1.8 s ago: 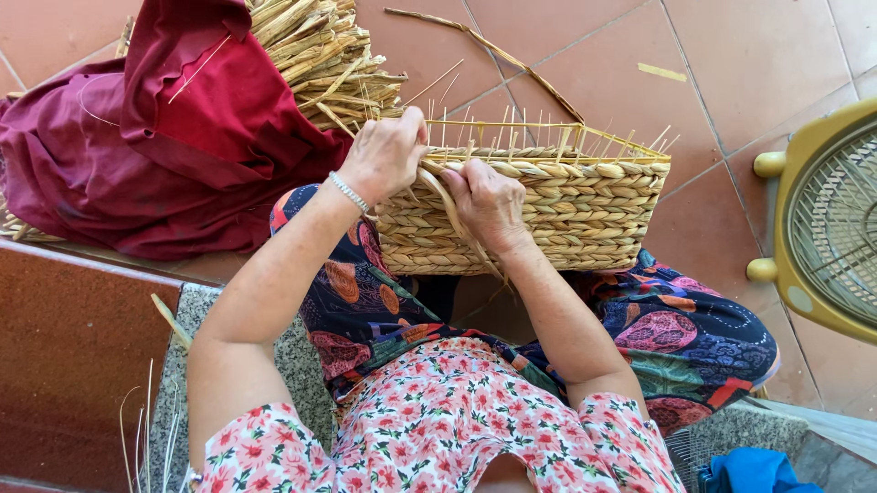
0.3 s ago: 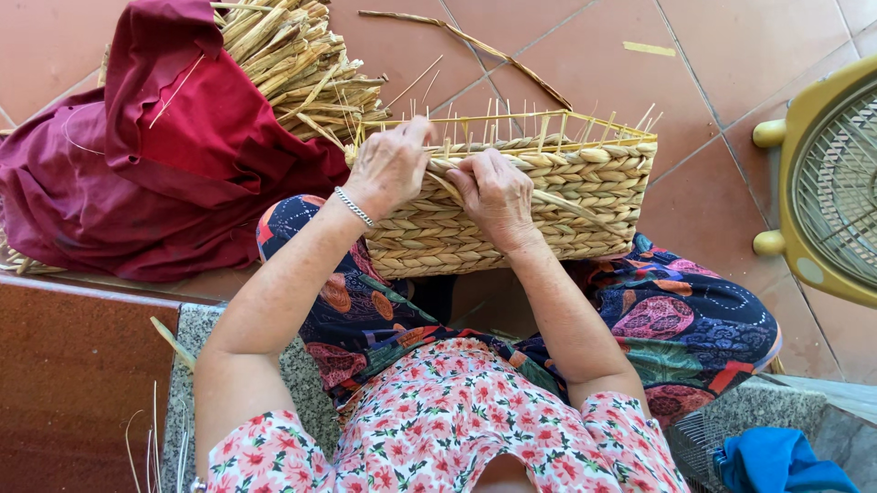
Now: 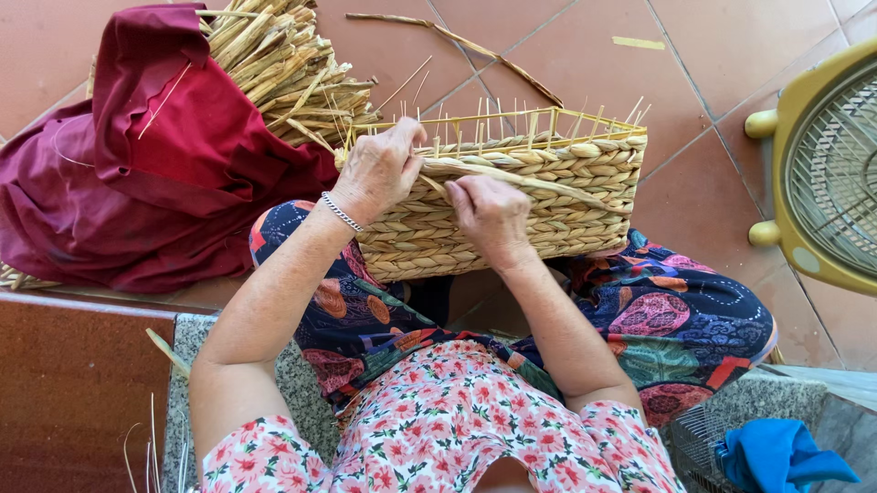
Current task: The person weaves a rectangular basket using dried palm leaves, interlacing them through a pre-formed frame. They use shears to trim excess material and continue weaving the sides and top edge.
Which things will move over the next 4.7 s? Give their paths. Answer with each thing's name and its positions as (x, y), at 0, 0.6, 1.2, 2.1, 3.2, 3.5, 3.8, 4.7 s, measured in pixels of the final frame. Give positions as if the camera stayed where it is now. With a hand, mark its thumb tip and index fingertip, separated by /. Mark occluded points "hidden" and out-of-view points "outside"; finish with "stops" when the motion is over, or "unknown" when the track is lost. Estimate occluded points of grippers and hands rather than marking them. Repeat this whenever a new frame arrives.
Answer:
dried palm leaf strand: (521, 179) (563, 143) (504, 190) (518, 217) (447, 171) (460, 169) (460, 170) (561, 188)
left hand: (420, 153)/(418, 148) (421, 165)/(416, 165) (417, 173)/(415, 158) (423, 154)/(427, 147) (431, 151)/(424, 131) (438, 157)/(447, 148) (433, 182)/(453, 157) (446, 163)/(439, 158)
right hand: (447, 181)/(458, 179) (432, 167)/(433, 168) (432, 207)/(439, 201) (428, 208)/(445, 198) (457, 165)/(473, 171) (467, 198)/(476, 179) (470, 176)/(477, 168) (466, 171)/(487, 176)

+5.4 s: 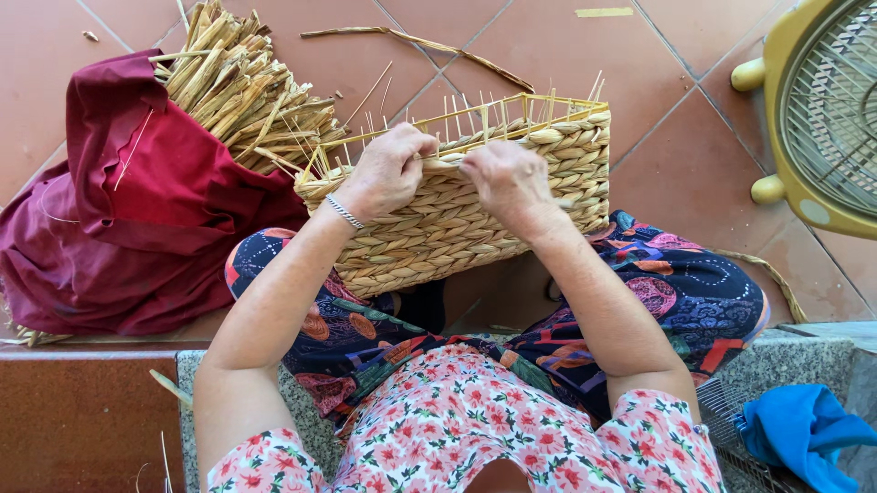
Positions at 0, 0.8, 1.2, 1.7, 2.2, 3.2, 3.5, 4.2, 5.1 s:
woven rectangular basket: (459, 199) (463, 200) (460, 197) (464, 193) (460, 196) (463, 199) (467, 195) (475, 205) (484, 200)
dried palm leaf strand: (447, 162) (456, 177) (473, 178) (502, 178) (450, 147) (451, 167) (462, 174) (456, 152) (537, 124)
left hand: (421, 157)/(434, 148) (434, 166)/(430, 162) (434, 151)/(432, 142) (443, 156)/(437, 157) (438, 171)/(433, 165) (443, 174)/(450, 173) (443, 158)/(446, 163) (446, 120)/(438, 109) (504, 147)/(499, 147)
right hand: (456, 164)/(464, 162) (457, 161)/(483, 166) (503, 161)/(521, 160) (545, 194)/(548, 183) (469, 175)/(453, 169) (466, 188)/(454, 171) (474, 181)/(481, 164) (479, 191)/(477, 167) (475, 196)/(472, 185)

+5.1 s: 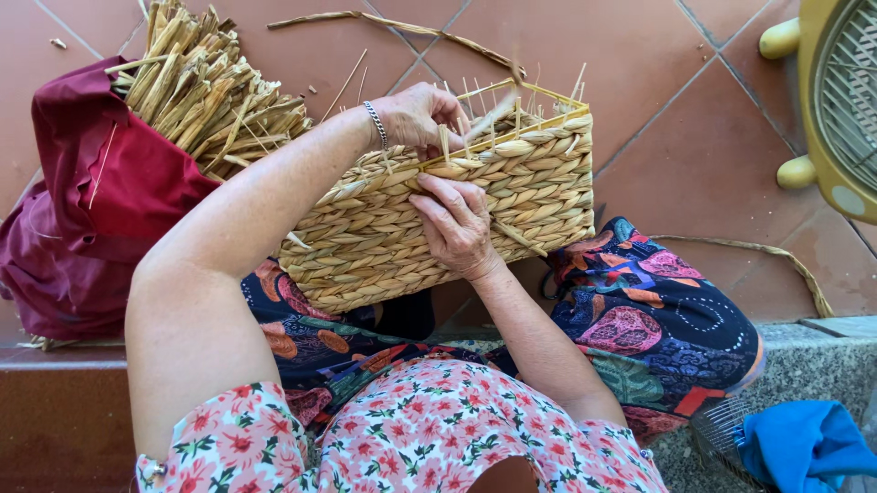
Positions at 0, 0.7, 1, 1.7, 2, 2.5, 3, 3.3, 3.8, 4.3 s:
woven rectangular basket: (438, 205) (435, 206) (434, 206) (412, 207) (394, 200) (388, 158) (400, 159) (412, 136) (415, 139) (401, 161)
dried palm leaf strand: (486, 120) (485, 144) (474, 147) (408, 170) (380, 145) (423, 116) (455, 121) (469, 116) (469, 116) (457, 149)
left hand: (461, 143)/(458, 143) (451, 159)/(458, 148) (447, 149)/(451, 137) (378, 190)/(390, 173) (216, 199)/(186, 188) (226, 98)/(231, 88) (235, 70)/(230, 53) (392, 90)/(403, 66) (401, 118)/(414, 89) (387, 137)/(398, 106)
right hand: (424, 204)/(416, 195) (472, 170)/(479, 161) (471, 172)/(481, 158) (438, 167)/(428, 136) (389, 113)/(391, 114) (464, 108)/(474, 107) (493, 141)/(513, 136) (495, 137)/(509, 133) (486, 160)/(501, 162) (476, 180)/(488, 162)

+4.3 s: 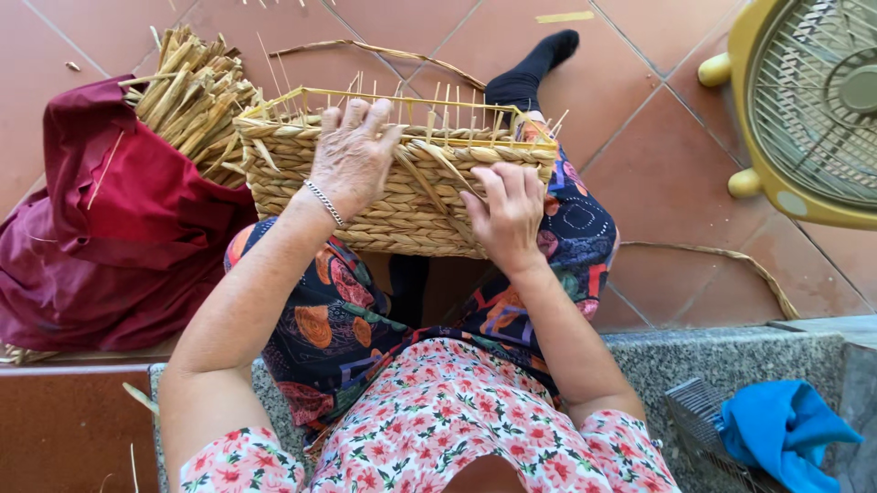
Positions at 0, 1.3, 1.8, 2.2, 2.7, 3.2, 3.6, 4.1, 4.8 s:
woven rectangular basket: (395, 178) (397, 180) (389, 179) (391, 185) (390, 186) (392, 184) (387, 187) (375, 189) (394, 193)
dried palm leaf strand: (447, 164) (471, 196) (464, 168) (476, 152) (470, 170) (488, 162) (484, 169) (478, 162) hidden
left hand: (382, 157)/(392, 130) (428, 143)/(427, 119) (433, 163)/(451, 141) (454, 163)/(460, 143) (444, 148)/(452, 118) (458, 182)/(476, 166) (464, 175)/(465, 164) (446, 146)/(449, 118) (173, 158)/(163, 140)
right hand: (464, 195)/(474, 178) (463, 170)/(477, 176) (484, 186)/(487, 181) (493, 155)/(503, 153) (483, 179)/(493, 169) (489, 166)/(506, 169) (489, 164)/(514, 169) (502, 166)/(529, 183) (517, 179)/(546, 197)

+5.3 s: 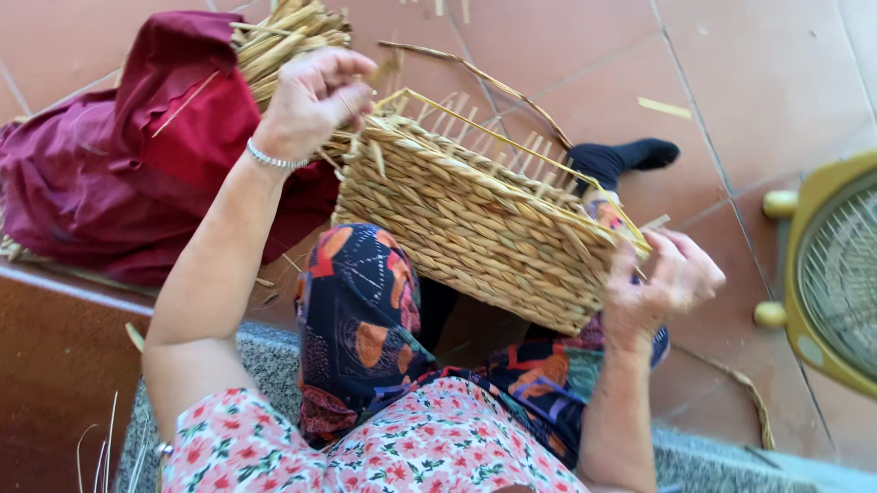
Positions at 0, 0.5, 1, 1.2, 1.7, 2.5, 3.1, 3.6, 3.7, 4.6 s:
woven rectangular basket: (480, 216) (519, 224) (500, 215) (512, 218) (506, 217) (509, 219) (493, 213) (481, 214) stops
dried palm leaf strand: (373, 79) (668, 284) (648, 253) (667, 282) (654, 270) (643, 270) (641, 282) (631, 263) (628, 254) (618, 246)
left hand: (363, 93)/(366, 81) (576, 234)/(589, 213) (568, 204)/(575, 197) (563, 218)/(567, 214) (572, 207)/(578, 200) (593, 233)/(594, 220) (585, 210)/(586, 201) (373, 47)/(379, 50) (295, 47)/(294, 51) (275, 106)/(266, 75)
right hand: (624, 242)/(642, 244) (799, 298)/(799, 286) (681, 240)/(686, 245) (599, 225)/(611, 226) (586, 230)/(602, 227) (623, 223)/(633, 228) (604, 235)/(621, 252) (623, 236)/(640, 255) (627, 235)/(643, 254) (619, 236)/(633, 253)

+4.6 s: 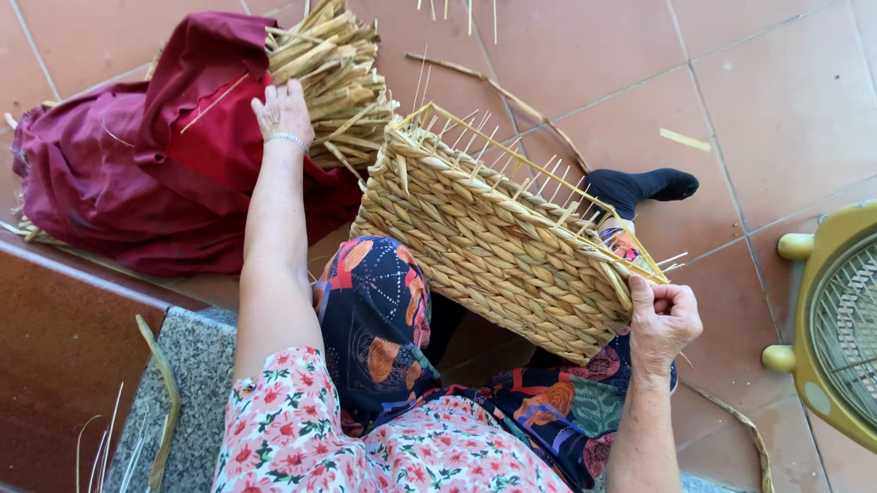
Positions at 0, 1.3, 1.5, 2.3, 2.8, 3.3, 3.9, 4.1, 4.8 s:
woven rectangular basket: (502, 240) (598, 292) (598, 292) (591, 280) (596, 279) (581, 274) (583, 273) (605, 286) (599, 282)
dried palm leaf strand: (633, 288) hidden hidden (669, 323) (677, 331) (666, 330) (638, 298) (656, 307) (703, 330)
dried palm leaf strand: hidden (789, 356) (672, 340) (650, 270) (689, 334) (686, 331) (666, 298) (697, 357) (638, 295)
left hand: (299, 114)/(294, 84) (786, 368)/(741, 379) (757, 361)/(724, 370) (609, 272)/(625, 250) (601, 266)/(609, 268) (616, 248)/(622, 241) (615, 251)/(628, 250) (603, 282)/(630, 268) (617, 282)/(631, 277)
right hand: (635, 278)/(648, 296) (854, 354)/(826, 342) (867, 313)/(854, 306) unknown

